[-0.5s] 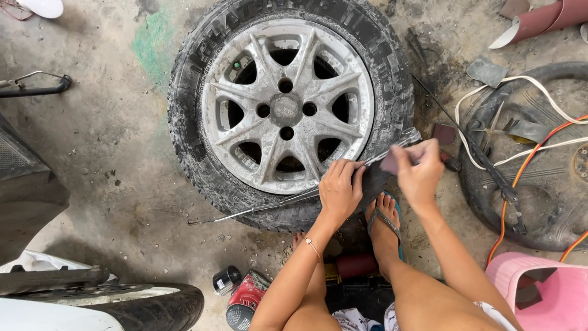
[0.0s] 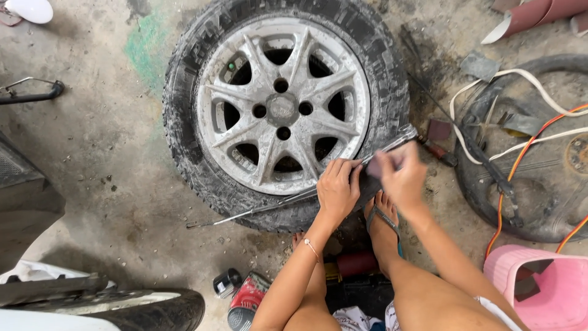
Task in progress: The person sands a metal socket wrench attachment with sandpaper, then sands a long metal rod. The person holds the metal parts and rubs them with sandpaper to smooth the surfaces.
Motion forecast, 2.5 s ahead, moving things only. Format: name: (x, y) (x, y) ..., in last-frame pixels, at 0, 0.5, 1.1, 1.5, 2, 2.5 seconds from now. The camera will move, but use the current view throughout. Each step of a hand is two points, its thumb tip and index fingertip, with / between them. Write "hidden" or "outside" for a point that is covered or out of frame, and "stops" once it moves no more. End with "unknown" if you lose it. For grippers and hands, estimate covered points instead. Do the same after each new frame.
maroon sandpaper piece: (378, 166) (392, 155) (380, 167) (384, 165) (398, 152) (379, 168)
right hand: (373, 152)/(391, 162) (392, 140)/(410, 150) (376, 152)/(396, 163) (382, 151)/(401, 161) (402, 136)/(420, 146) (374, 154)/(395, 161)

